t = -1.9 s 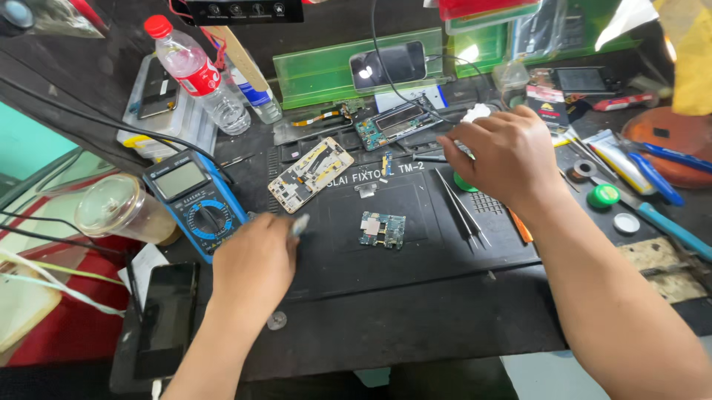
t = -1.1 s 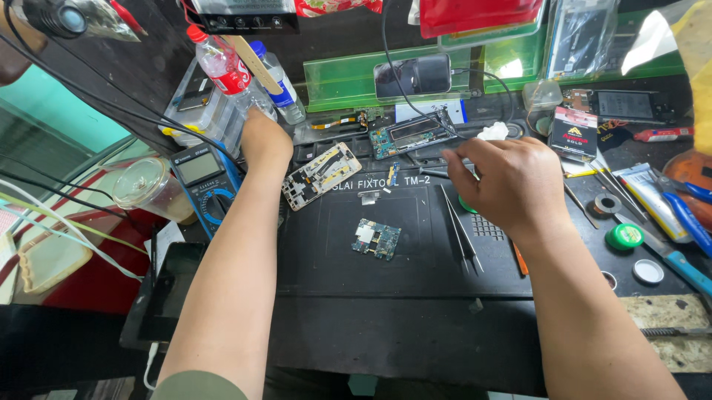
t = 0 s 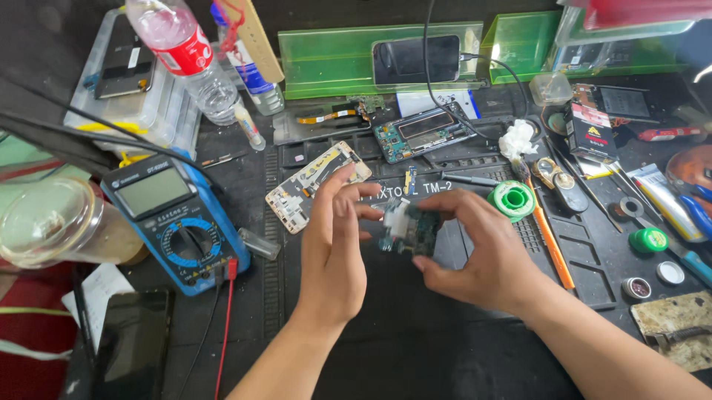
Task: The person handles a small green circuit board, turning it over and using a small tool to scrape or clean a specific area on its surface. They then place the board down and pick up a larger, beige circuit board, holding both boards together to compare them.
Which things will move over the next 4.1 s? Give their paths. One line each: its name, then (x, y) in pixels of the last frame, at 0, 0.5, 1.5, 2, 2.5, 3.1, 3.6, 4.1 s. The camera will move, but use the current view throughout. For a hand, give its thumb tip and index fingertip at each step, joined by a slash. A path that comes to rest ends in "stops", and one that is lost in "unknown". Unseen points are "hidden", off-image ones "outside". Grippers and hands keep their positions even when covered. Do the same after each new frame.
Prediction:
small green circuit board: (409, 228) (407, 205) (405, 205) (410, 207) (408, 205) (416, 208) (417, 206) (438, 182)
left hand: (341, 203)/(353, 174) (406, 225)/(402, 252) (415, 231)/(409, 256) (400, 231)/(414, 245) (415, 224)/(412, 247) (416, 227)/(408, 248) (417, 223)/(414, 243) (385, 210)/(394, 202)
right hand: (414, 264)/(420, 202) (442, 229)/(429, 202) (426, 232)/(421, 240) (433, 228)/(424, 235) (421, 242)/(418, 240) (419, 235)/(417, 236) (431, 226)/(431, 236) (462, 195)/(450, 202)

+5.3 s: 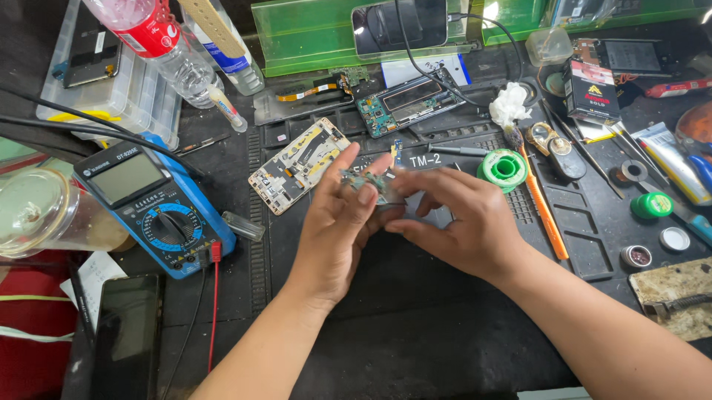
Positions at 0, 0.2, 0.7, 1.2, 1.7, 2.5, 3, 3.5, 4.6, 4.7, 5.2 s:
small green circuit board: (373, 187) (351, 186) (353, 206) (397, 225) (402, 235) (384, 184) (365, 197) (343, 184) (340, 178) (333, 179) (323, 177)
orange toothbrush: (540, 200) (540, 200) (540, 200) (540, 200) (539, 207) (436, 182) (438, 153) (344, 183) (342, 196) (341, 208) (339, 214)
left hand: (370, 189)/(355, 146) (333, 199)/(332, 123) (331, 226)/(345, 127) (416, 254)/(401, 160) (417, 270)/(413, 178) (417, 221)/(340, 155) (298, 158)/(369, 156) (260, 180)/(343, 133) (246, 183)/(323, 130) (234, 191)/(317, 136) (218, 193)/(305, 129)
right hand: (391, 222)/(397, 181) (454, 162)/(435, 143) (451, 170)/(431, 159) (460, 159)/(451, 182) (519, 187)/(535, 185) (414, 191)/(445, 204) (455, 160)/(459, 154) (393, 197)/(366, 172) (386, 213)/(361, 191) (388, 219)/(363, 203) (390, 226)/(362, 211)

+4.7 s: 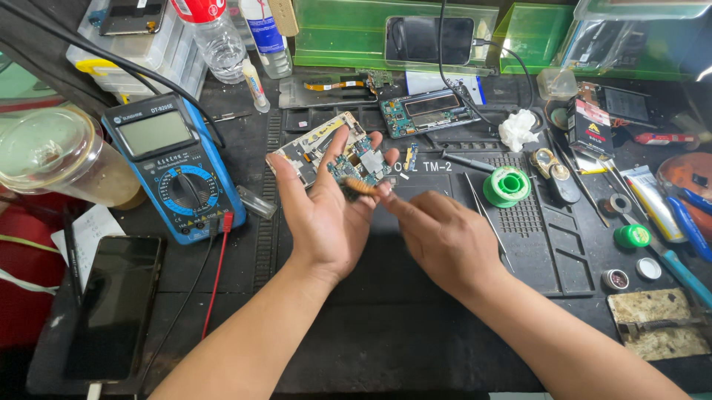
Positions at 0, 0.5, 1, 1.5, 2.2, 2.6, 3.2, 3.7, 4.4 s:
small green circuit board: (359, 166) (351, 162) (356, 164) (360, 168) (365, 171) (366, 170) (353, 162) (351, 158) (374, 176)
orange toothbrush: (370, 191) (366, 196) (366, 198) (365, 192) (379, 176) (362, 192) (368, 193) (359, 190) (426, 183)
left hand: (268, 160)/(347, 124) (253, 159)/(338, 116) (254, 165)/(332, 119) (261, 165)/(335, 121) (273, 165)/(341, 126) (270, 160)/(336, 118) (256, 157)/(325, 117) (257, 149)/(318, 112) (338, 145)/(386, 136)
right hand: (402, 213)/(382, 194) (403, 220)/(380, 201) (401, 225)/(377, 203) (397, 223)/(376, 200) (411, 200)/(389, 177) (394, 218)/(371, 196) (401, 215)/(378, 194) (395, 212)/(370, 195) (402, 193)/(402, 196)

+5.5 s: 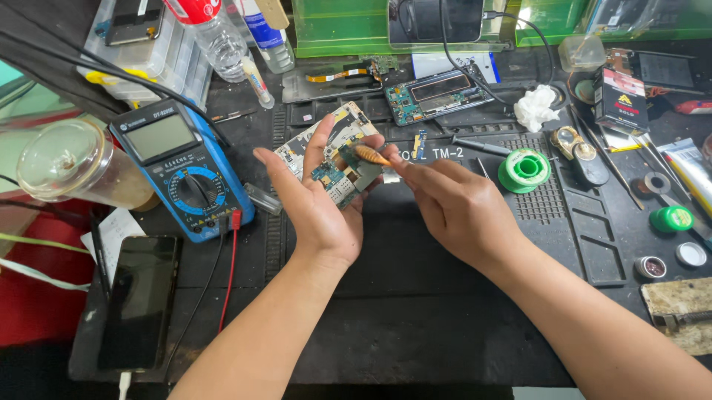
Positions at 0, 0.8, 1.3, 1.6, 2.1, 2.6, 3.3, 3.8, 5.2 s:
small green circuit board: (346, 174) (370, 193) (375, 193) (341, 175) (377, 180) (442, 152) (467, 124) (452, 135) (481, 121)
orange toothbrush: (385, 162) (410, 175) (400, 183) (656, 84) (582, 128) stops
small silver metal shield: (390, 176) (390, 176) (390, 176) (390, 176) (390, 176) (390, 176) (390, 176) hidden (413, 186)
left hand: (257, 155)/(335, 111) (292, 159)/(357, 128) (308, 156)/(363, 131) (285, 148)/(312, 116) (324, 153)/(349, 125) (341, 174)/(355, 117) (350, 137)/(359, 124) (401, 167)/(400, 142) (408, 198)/(395, 193)
right hand: (421, 183)/(396, 163) (427, 191)/(439, 197) (420, 194)/(404, 170) (666, 111)/(660, 91) (385, 223)/(397, 201) (481, 154)/(480, 158) (507, 135)/(507, 136) (478, 158)/(485, 154) (522, 131)/(527, 126)

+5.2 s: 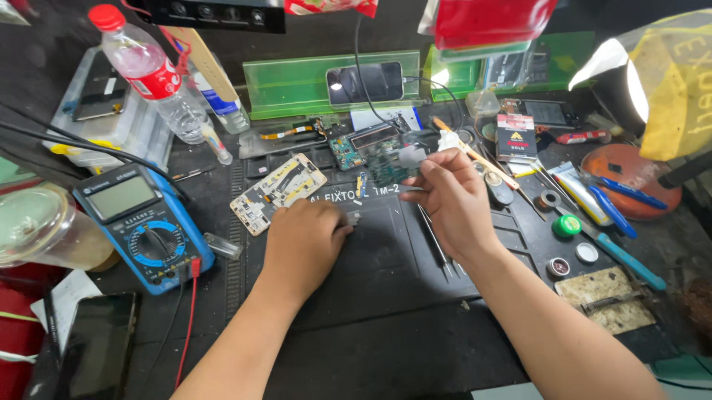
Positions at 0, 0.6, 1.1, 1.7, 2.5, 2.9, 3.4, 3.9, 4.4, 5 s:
small green circuit board: (395, 160) (350, 249) (411, 218) (269, 208) (198, 204) (246, 210) (304, 223) (292, 219) (288, 217) (301, 222)
beige phone frame board: (278, 192) (278, 192) (278, 192) (293, 193) (312, 194) (340, 236) (354, 245) stops
small silver metal shield: (353, 219) (446, 225) (537, 232) stops
left hand: (349, 229)/(339, 227) (397, 230)/(397, 237) (444, 230)/(441, 197) (188, 181)/(253, 163) (87, 211)/(180, 160) (146, 199)/(239, 170) (209, 209)/(293, 167) (200, 213)/(281, 167) (202, 210)/(279, 165) (255, 191)/(308, 173)
right hand: (427, 165)/(430, 161) (378, 265)/(370, 251) (437, 242)/(421, 233) (341, 203)/(331, 148) (326, 220)/(299, 174) (348, 265)/(339, 212) (342, 289)/(341, 271) (352, 255)/(338, 255) (359, 259)/(351, 253) (363, 251)/(363, 247)

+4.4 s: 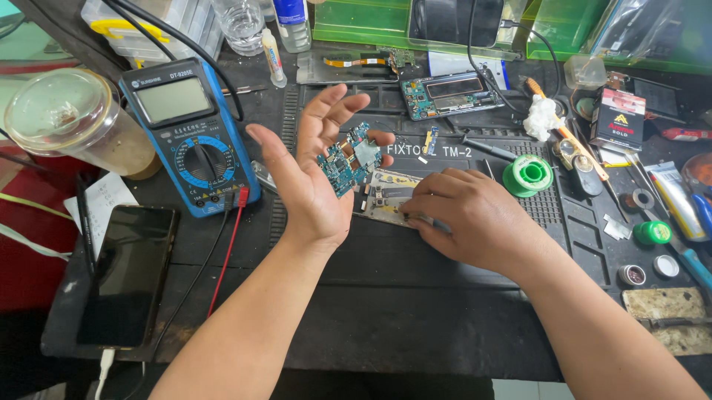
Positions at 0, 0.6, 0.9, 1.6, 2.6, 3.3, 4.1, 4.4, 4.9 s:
small green circuit board: (350, 159) (365, 168) (392, 187) (390, 187) (380, 180) (379, 180) (402, 174) (413, 171) (424, 177)
tiny black component: hidden hidden (440, 182) (442, 173) (464, 152) (462, 156) hidden hidden hidden
left hand: (255, 130)/(348, 92) (323, 118)/(381, 109) (433, 180)/(434, 180) (432, 177)/(430, 182) (319, 117)/(392, 122) (357, 149)/(385, 114) (450, 278)/(440, 156) (457, 262)/(453, 161) (468, 250)/(472, 166)
right hand: (411, 222)/(403, 214) (420, 214)/(419, 209) (447, 190)/(456, 186) (443, 182)/(459, 166) (468, 154)/(474, 150) (466, 156)/(474, 154) (455, 192)/(444, 197) (441, 188)/(431, 191) (437, 184)/(433, 189)

